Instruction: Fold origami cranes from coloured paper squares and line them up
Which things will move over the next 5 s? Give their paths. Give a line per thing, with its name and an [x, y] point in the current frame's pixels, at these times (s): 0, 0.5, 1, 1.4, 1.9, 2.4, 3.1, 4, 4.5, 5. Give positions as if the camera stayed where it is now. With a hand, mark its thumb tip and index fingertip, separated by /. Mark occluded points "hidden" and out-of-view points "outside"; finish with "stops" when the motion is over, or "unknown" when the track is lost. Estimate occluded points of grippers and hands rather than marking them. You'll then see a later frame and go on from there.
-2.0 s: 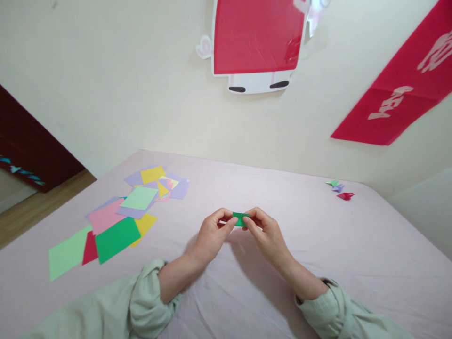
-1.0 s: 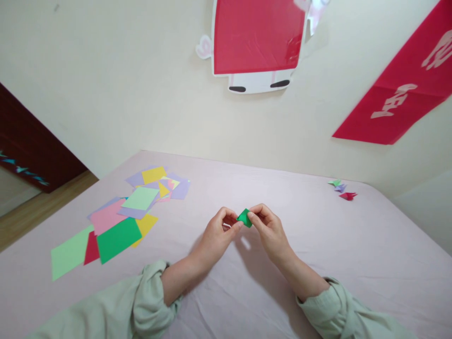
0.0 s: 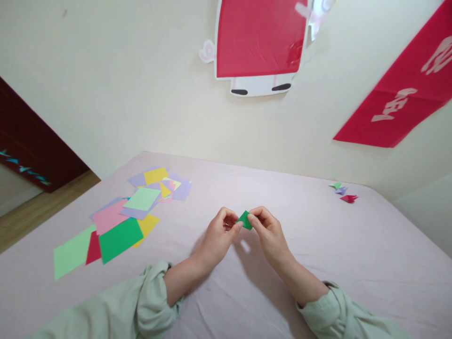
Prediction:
small folded green paper square: [245, 219] [245, 218] [241, 221] [244, 225] [243, 226] [242, 232] stops
left hand: [241, 223]/[237, 223] [243, 223]/[241, 227] [237, 220]/[236, 224] [239, 224]/[240, 229] [238, 225]/[237, 230] [236, 241]/[240, 233] [235, 240]/[240, 229] [223, 240]/[232, 232] [228, 236]/[240, 226] [223, 241]/[233, 232]
right hand: [249, 215]/[249, 220] [249, 214]/[249, 219] [244, 220]/[245, 220] [245, 218]/[247, 223] [246, 219]/[247, 223] [248, 226]/[244, 226] [248, 232]/[243, 228] [246, 237]/[238, 229] [252, 233]/[243, 222] [249, 235]/[239, 224]

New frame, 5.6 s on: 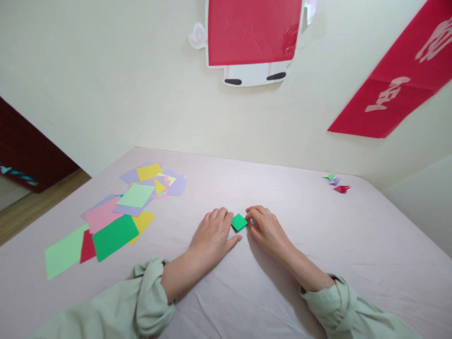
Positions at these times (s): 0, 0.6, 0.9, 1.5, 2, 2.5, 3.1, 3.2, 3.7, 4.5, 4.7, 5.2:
small folded green paper square: [239, 222] [233, 211] [235, 214] [233, 212] [235, 213] [238, 212] [243, 215] [244, 215] [237, 217] [238, 214] [235, 212] [233, 216]
left hand: [237, 236]/[234, 219] [230, 209]/[230, 223] [231, 210]/[235, 220] [230, 204]/[232, 215] [233, 206]/[237, 212] [237, 215]/[238, 205] [238, 216]/[238, 206] [239, 215]/[238, 206] [236, 219]/[234, 213] [237, 211]/[237, 209] [233, 209]/[234, 209] [235, 214]/[238, 216]
right hand: [253, 223]/[246, 222] [254, 222]/[246, 219] [245, 220]/[240, 220] [239, 228]/[239, 223] [241, 228]/[238, 221] [241, 222]/[240, 221] [246, 218]/[242, 214] [246, 218]/[242, 215] [248, 216]/[252, 219] [246, 214]/[246, 218] [250, 210]/[247, 215] [248, 217]/[240, 216]

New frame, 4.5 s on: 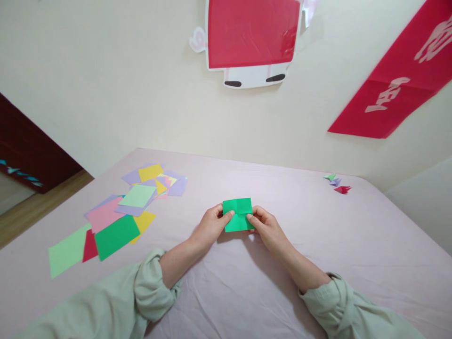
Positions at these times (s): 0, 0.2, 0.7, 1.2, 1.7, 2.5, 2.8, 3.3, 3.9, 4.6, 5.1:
left hand: [237, 211]/[237, 209] [233, 209]/[234, 209] [235, 214]/[238, 217] [237, 211]/[239, 218] [239, 216]/[242, 230] [238, 213]/[232, 215] [240, 214]/[234, 217] [243, 215]/[245, 222] [241, 221]/[246, 218] stops
right hand: [246, 214]/[246, 218] [249, 210]/[247, 216] [247, 217]/[240, 216] [247, 223]/[238, 218] [244, 218]/[250, 220] [249, 222]/[242, 215] [247, 219]/[245, 216] [249, 214]/[251, 220] [246, 217]/[250, 222] stops

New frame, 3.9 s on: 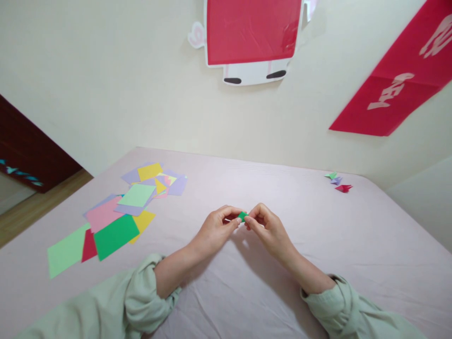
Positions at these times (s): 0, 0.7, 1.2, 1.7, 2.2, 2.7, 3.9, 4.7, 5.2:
left hand: [241, 221]/[246, 217] [242, 219]/[246, 214] [243, 218]/[244, 216] [240, 218]/[244, 215] [241, 219]/[244, 217] [242, 220]/[237, 227] stops

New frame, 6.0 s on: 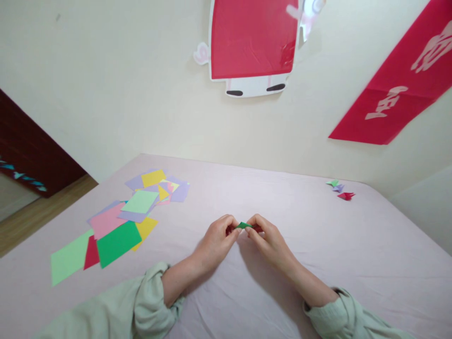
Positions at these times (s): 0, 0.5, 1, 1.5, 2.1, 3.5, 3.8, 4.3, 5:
left hand: [240, 230]/[238, 235] [237, 232]/[238, 235] [237, 234]/[237, 236] [237, 231]/[235, 236] [235, 226]/[235, 225] [238, 227]/[230, 237] [237, 221]/[240, 228] [239, 228]/[243, 226] [240, 231]/[245, 227]
right hand: [249, 228]/[249, 232] [247, 231]/[245, 234] [247, 233]/[245, 236] [251, 230]/[247, 233] [252, 225]/[252, 230] [249, 225]/[250, 230] [250, 225]/[248, 228] [249, 223]/[243, 223] [248, 223]/[247, 226]

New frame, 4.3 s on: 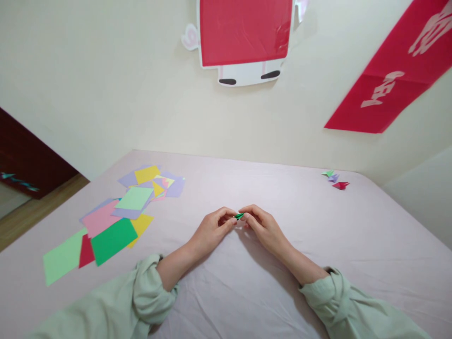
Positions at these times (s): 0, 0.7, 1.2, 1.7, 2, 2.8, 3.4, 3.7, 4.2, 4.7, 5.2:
left hand: [235, 220]/[239, 219] [236, 223]/[241, 220] [236, 220]/[236, 225] [236, 223]/[238, 216] [237, 221]/[238, 213] [235, 219]/[243, 217] [240, 225]/[243, 227] [240, 225]/[243, 227] [234, 222]/[242, 226] [232, 220]/[231, 220] [232, 215]/[228, 217]
right hand: [245, 216]/[239, 216] [244, 216]/[243, 218] [244, 221]/[240, 219] [244, 221]/[241, 224] [247, 218]/[245, 220] [247, 212]/[250, 214] [246, 214]/[250, 216] [246, 215]/[249, 216] [246, 214]/[249, 216] [243, 220]/[245, 211] [247, 213]/[252, 217]

